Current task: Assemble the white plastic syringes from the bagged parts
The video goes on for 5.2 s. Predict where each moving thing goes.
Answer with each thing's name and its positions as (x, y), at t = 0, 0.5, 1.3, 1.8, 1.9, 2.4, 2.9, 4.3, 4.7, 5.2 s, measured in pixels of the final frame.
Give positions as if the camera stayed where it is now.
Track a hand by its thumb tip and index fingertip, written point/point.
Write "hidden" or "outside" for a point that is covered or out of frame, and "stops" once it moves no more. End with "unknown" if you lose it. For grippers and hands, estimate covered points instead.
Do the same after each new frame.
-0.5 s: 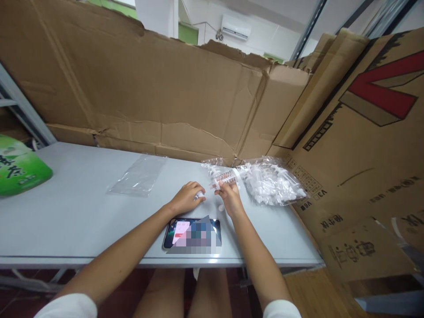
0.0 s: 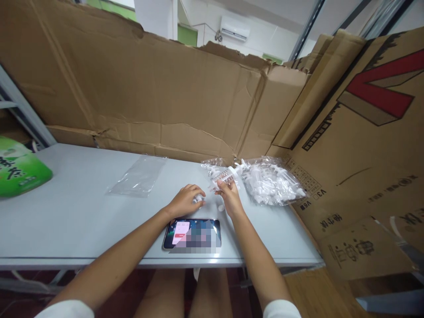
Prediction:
clear syringe barrel: (224, 180) (210, 187) (206, 192) (201, 197) (201, 197) (205, 196) hidden (224, 179) stops
white plunger with cap: (238, 169) (208, 170) (197, 176) (189, 180) (189, 181) (193, 180) (167, 151) (183, 162) (174, 160) (175, 160)
left hand: (204, 203)/(206, 198) (199, 182)/(205, 177) (201, 183)/(206, 180) (201, 187)/(202, 189) (202, 185)/(202, 187) (187, 172)/(200, 171) (158, 140)/(160, 140) (182, 176)/(187, 168) (177, 174)/(181, 166) (170, 174)/(180, 159)
right hand: (219, 181)/(221, 178) (210, 191)/(208, 187) (200, 200)/(201, 190) (195, 203)/(199, 210) (194, 204)/(194, 202) (197, 204)/(198, 198) unknown

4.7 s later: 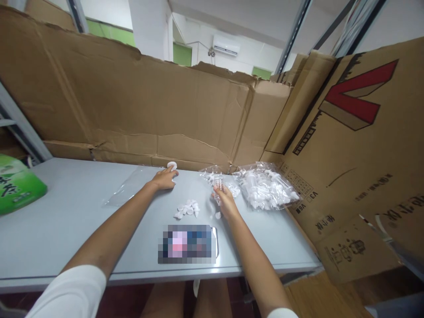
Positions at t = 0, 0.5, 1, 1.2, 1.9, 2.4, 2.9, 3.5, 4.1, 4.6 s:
clear syringe barrel: (217, 186) (216, 187) (216, 188) (215, 187) (187, 168) stops
clear plastic parts bag: (221, 180) (221, 180) (221, 180) (221, 180) (221, 180) (221, 180) (218, 178) (229, 162) (222, 169) (213, 175)
syringe with white plunger: hidden hidden hidden hidden hidden hidden hidden (228, 166) (226, 178) (218, 180)
bunch of white nozzle tips: (235, 190) (235, 190) (235, 190) (235, 190) (235, 190) hidden hidden (227, 169) (244, 174) (238, 177)
left hand: (173, 183)/(178, 175) (167, 183)/(177, 168) (212, 204)/(219, 182) (211, 203)/(218, 184) (186, 179)/(192, 169) (190, 179)/(194, 168) (206, 171)/(208, 166) (225, 154)/(227, 154) (201, 183)/(205, 174) (194, 191)/(197, 189)
right hand: (216, 186)/(215, 185) (216, 186)/(216, 185) (223, 181)/(213, 183) (220, 182)/(209, 185) (223, 183)/(218, 183) (228, 182)/(221, 182) (224, 182)/(218, 185) (231, 181)/(213, 181) (241, 179)/(234, 179) (233, 180)/(228, 181)

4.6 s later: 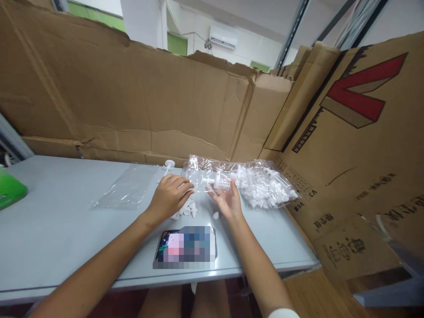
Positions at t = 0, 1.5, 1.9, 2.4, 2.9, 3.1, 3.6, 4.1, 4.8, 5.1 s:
clear plastic parts bag: (212, 176) (200, 182) (202, 180) (208, 178) (204, 179) (204, 180) (203, 181) (204, 181) (208, 177) (210, 176)
syringe with white plunger: (217, 180) (208, 189) (210, 186) (211, 185) (207, 187) (204, 191) (199, 194) (199, 193) (180, 181) (172, 176)
bunch of white nozzle tips: (237, 176) (229, 171) (236, 172) (234, 171) (233, 173) (231, 173) (221, 175) (222, 180) (223, 182) (227, 181)
left hand: (192, 191)/(194, 189) (175, 183)/(173, 185) (170, 180)/(168, 182) (170, 178)/(173, 176) (179, 191)/(186, 183) (180, 191)/(187, 185) (188, 200)/(195, 192) (182, 197)/(189, 189) (159, 180)/(171, 178) (145, 178)/(161, 174)
right hand: (232, 179)/(227, 180) (221, 184)/(218, 178) (227, 182)/(224, 178) (224, 183)/(222, 177) (226, 182)/(224, 184) (223, 183)/(222, 186) (214, 188)/(208, 185) (221, 183)/(216, 183) (229, 181)/(224, 181) (233, 180)/(228, 178)

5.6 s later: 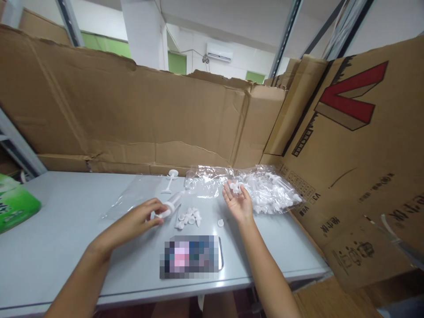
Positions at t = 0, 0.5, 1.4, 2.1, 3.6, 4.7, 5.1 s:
clear plastic parts bag: (213, 182) (212, 184) (223, 182) (222, 182) (224, 184) (228, 185) (228, 184)
syringe with white plunger: (170, 208) (168, 212) hidden hidden (155, 223) stops
bunch of white nozzle tips: (235, 187) (232, 188) (225, 190) (222, 193) (229, 192) (239, 190) (239, 190)
left hand: (163, 219)/(169, 213) (155, 234)/(162, 222) (189, 184)/(198, 189) (189, 189)/(199, 189) (190, 194)/(194, 201) (194, 207)/(199, 210) (201, 214)/(204, 217)
right hand: (240, 186)/(237, 183) (237, 186)/(234, 183) (231, 188)/(229, 182) (230, 188)/(228, 182) (235, 186)/(234, 183) (248, 184)/(244, 181) (247, 183)/(243, 180)

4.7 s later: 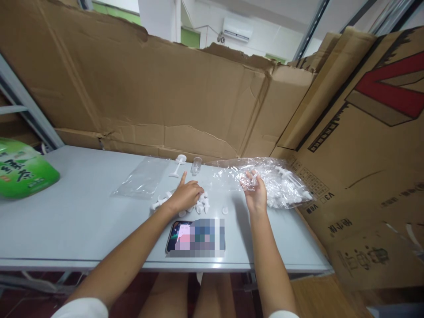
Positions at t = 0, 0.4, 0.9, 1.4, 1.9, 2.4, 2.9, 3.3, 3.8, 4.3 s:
clear plastic parts bag: (237, 175) (237, 174) (237, 170) (236, 168) stops
bunch of white nozzle tips: (248, 181) (248, 181) (249, 180) (245, 179) (235, 177) (219, 188) (211, 187) (208, 193) (203, 207) (203, 207)
left hand: (200, 193)/(205, 196) (207, 200)/(210, 204) (201, 176)/(205, 171) (205, 182)/(212, 181) (199, 174)/(209, 173) (201, 176)/(211, 175) (200, 175)/(211, 175) (205, 182)/(212, 183) (207, 188)/(211, 189) (200, 176)/(200, 171)
right hand: (258, 176)/(254, 172) (256, 175)/(253, 172) (259, 174)/(255, 169) (252, 176)/(247, 168) (247, 176)/(243, 165) (254, 175)/(250, 163) (227, 182)/(229, 169) (235, 178)/(236, 169) (238, 178)/(238, 170) (240, 180)/(232, 169)

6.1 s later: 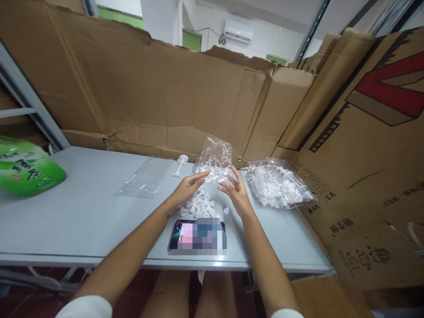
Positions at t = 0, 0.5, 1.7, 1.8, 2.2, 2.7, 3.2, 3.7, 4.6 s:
clear plastic parts bag: (214, 160) (213, 180) (216, 178) (215, 178) (215, 179) (212, 183) (212, 182) (210, 172) (205, 201)
left hand: (206, 179)/(211, 172) (205, 178)/(209, 177) (202, 173)/(203, 165) (201, 174)/(202, 165) (203, 178)/(203, 167) (204, 178)/(205, 169) (199, 175)/(202, 167) (198, 179)/(198, 158) (205, 189)/(208, 167)
right hand: (229, 183)/(233, 167) (226, 183)/(226, 180) (230, 180)/(230, 171) (231, 180)/(230, 170) (228, 184)/(238, 166) (225, 183)/(235, 167) (227, 184)/(233, 167) (226, 192)/(230, 167) (231, 180)/(232, 171)

